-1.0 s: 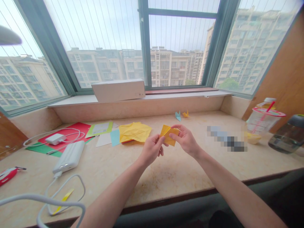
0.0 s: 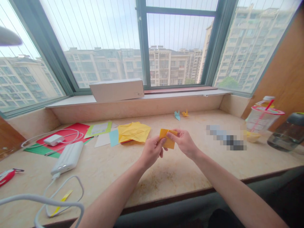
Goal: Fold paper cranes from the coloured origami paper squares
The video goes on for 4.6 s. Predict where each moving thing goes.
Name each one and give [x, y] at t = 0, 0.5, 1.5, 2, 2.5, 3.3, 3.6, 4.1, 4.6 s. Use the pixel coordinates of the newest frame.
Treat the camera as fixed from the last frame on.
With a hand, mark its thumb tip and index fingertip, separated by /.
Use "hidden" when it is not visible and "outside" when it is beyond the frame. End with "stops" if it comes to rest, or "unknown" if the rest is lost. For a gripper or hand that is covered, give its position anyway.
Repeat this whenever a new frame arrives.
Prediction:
folded yellow origami paper: [168, 138] [167, 137] [162, 140] [161, 141] [165, 136] [170, 133] [171, 132] [171, 133] [168, 135]
right hand: [168, 134]/[167, 135] [167, 134]/[166, 132] [169, 136]/[166, 134] [169, 138]/[163, 137] [169, 133]/[168, 128] [170, 132]/[169, 134] [170, 131]/[169, 132] [167, 139]/[163, 135] [167, 138]/[162, 138]

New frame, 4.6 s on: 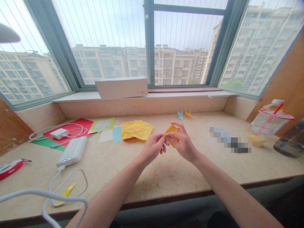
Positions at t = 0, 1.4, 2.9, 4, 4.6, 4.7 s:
folded yellow origami paper: [171, 134] [171, 133] [165, 133] [167, 139] [166, 135] [166, 134]
left hand: [167, 137]/[169, 142] [168, 135]/[168, 142] [168, 135]/[170, 142] [166, 133]/[163, 141] [162, 131]/[160, 140] [162, 130]/[160, 140]
right hand: [170, 137]/[165, 137] [172, 131]/[172, 123] [170, 133]/[170, 132] [169, 135]/[168, 126] [166, 141]/[169, 122] [166, 141]/[169, 122]

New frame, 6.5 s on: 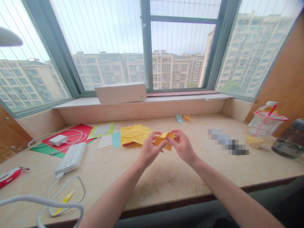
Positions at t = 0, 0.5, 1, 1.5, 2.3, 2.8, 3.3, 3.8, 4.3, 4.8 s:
left hand: [167, 140]/[162, 135] [161, 143]/[162, 134] [161, 147]/[164, 132] [159, 146]/[167, 139] [156, 139]/[159, 130] [160, 140]/[163, 132] [157, 141]/[159, 130] [159, 141]/[161, 131] [161, 141]/[161, 132] [160, 141]/[162, 140]
right hand: [168, 138]/[169, 133] [164, 143]/[165, 134] [166, 141]/[167, 132] [171, 137]/[170, 137] [166, 141]/[168, 128] stops

